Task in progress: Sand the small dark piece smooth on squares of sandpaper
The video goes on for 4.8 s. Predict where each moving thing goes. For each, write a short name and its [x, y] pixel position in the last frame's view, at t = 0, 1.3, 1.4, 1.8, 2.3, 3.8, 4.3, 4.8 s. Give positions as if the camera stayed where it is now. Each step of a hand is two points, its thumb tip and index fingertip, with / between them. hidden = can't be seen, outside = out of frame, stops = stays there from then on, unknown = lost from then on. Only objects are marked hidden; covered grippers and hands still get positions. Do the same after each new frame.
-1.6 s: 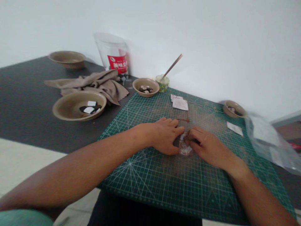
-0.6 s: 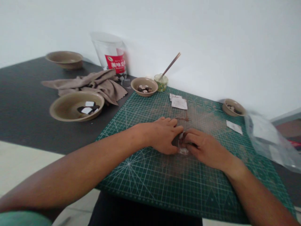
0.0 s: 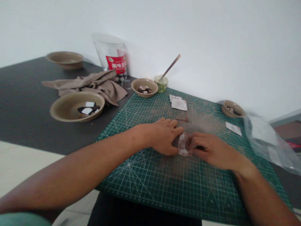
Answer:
small dark piece: [188, 144] [188, 136] [188, 145] [186, 147] [184, 137] [188, 136] [185, 144] [185, 136]
right hand: [188, 147]/[188, 151] [191, 141]/[190, 145] [189, 149]/[189, 153] [188, 151]/[188, 155] [188, 141]/[187, 144] [189, 140]/[189, 144] [189, 146]/[188, 150] [190, 141]/[188, 143]

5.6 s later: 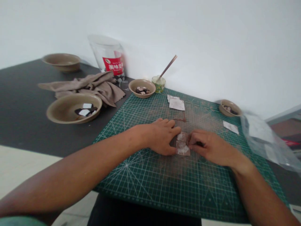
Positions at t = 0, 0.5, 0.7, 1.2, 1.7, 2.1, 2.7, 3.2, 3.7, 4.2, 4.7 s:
small dark piece: [188, 143] [180, 144] [186, 143] [189, 126] [193, 124] [193, 126] hidden hidden [196, 121] [192, 123] [191, 123]
left hand: [178, 152]/[177, 136] [178, 152]/[176, 137] [178, 152]/[177, 136] [186, 144]/[183, 132] [194, 131]/[195, 123] [192, 131]/[199, 122] [182, 121]/[187, 111] [183, 121]/[186, 113] [190, 119]/[193, 115] [193, 129]/[195, 121] [191, 129]/[195, 122]
right hand: [188, 146]/[189, 149] [185, 145]/[184, 148] [187, 146]/[187, 150] [190, 130]/[190, 130] [198, 123]/[196, 125] [197, 126]/[198, 125] [176, 169]/[169, 171] [174, 171]/[169, 175] [200, 123]/[202, 123] [199, 123]/[197, 124] [197, 125]/[194, 126]

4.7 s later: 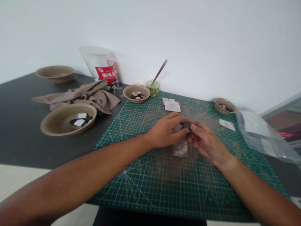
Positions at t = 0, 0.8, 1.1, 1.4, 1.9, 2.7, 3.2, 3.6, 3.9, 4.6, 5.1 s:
left hand: [187, 131]/[190, 123] [188, 132]/[193, 122] [188, 132]/[191, 123] [189, 132]/[191, 123] [189, 128]/[192, 125] [190, 131]/[191, 123] [190, 130]/[191, 124] [190, 130]/[192, 124] [188, 127]/[190, 125] [186, 122]/[190, 122] [186, 119]/[178, 129]
right hand: [191, 126]/[189, 127] [190, 127]/[186, 127] [190, 128]/[188, 131] [190, 127]/[188, 132] [189, 128]/[186, 131] [189, 127]/[188, 133] [188, 127]/[187, 132] [189, 127]/[187, 132] [188, 128]/[187, 134] [190, 126]/[187, 130] [190, 126]/[188, 130]

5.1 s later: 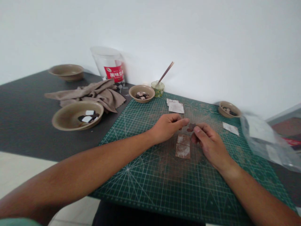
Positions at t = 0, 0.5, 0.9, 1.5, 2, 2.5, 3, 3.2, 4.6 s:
small dark piece: [191, 127] [193, 128] [195, 130] hidden hidden [193, 129] [193, 126] [191, 127] [164, 106]
worn brown-stained sandpaper: [183, 147] [183, 147] [183, 147] [183, 147] [183, 147] [183, 147] [183, 147] [183, 147] [176, 148]
left hand: [190, 120]/[181, 130] [194, 129]/[193, 124] [195, 133]/[193, 129] [186, 122]/[187, 119] [186, 121]/[187, 119] [185, 114]/[191, 122] [193, 132]/[197, 124] [192, 134]/[195, 126] [172, 105]/[171, 103]
right hand: [194, 127]/[191, 132] [195, 128]/[192, 131] [198, 130]/[197, 130] [168, 188]/[164, 191] [168, 185]/[164, 189] [196, 131]/[199, 136] [198, 126]/[198, 128] [197, 127]/[196, 127] [186, 155]/[180, 157]

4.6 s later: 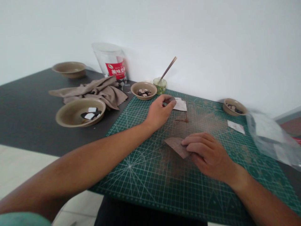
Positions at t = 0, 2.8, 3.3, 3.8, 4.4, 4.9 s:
small dark piece: [166, 103] [180, 107] [180, 107] [179, 108] [175, 106] [175, 107]
worn brown-stained sandpaper: [178, 146] [202, 102] stops
left hand: [175, 103]/[173, 100] [183, 111]/[182, 107] [183, 111]/[182, 107] [183, 111]/[182, 108] [179, 110]/[178, 106] [179, 109]/[178, 106]

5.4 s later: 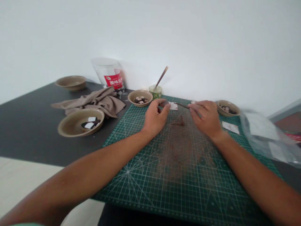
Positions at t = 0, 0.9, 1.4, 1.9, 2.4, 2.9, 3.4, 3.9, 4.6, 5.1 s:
small dark piece: [163, 105] [164, 108] [162, 106] [153, 101] [156, 101] [158, 102] [177, 113] [194, 132] [185, 147] [183, 146]
white sandpaper square: [182, 105] [182, 151] stops
pale creased sandpaper strip: [173, 107] [173, 107] [172, 105] [165, 133] [155, 145] [150, 142] [150, 145] [150, 145] hidden hidden
left hand: [168, 106]/[166, 102] [169, 109]/[168, 106] [167, 107]/[166, 105] [159, 100]/[157, 99] [162, 101]/[160, 98] [164, 101]/[162, 97] [179, 118]/[181, 112] [190, 138]/[196, 126] [177, 157]/[182, 146] [178, 159]/[178, 143]
right hand: [192, 111]/[187, 108] [187, 116]/[182, 109] [174, 111]/[172, 100] [176, 129]/[170, 131] [166, 142]/[164, 146] [160, 143]/[159, 144] [185, 128]/[181, 125] [198, 135]/[193, 129] [184, 152]/[182, 146] [185, 151]/[181, 149]

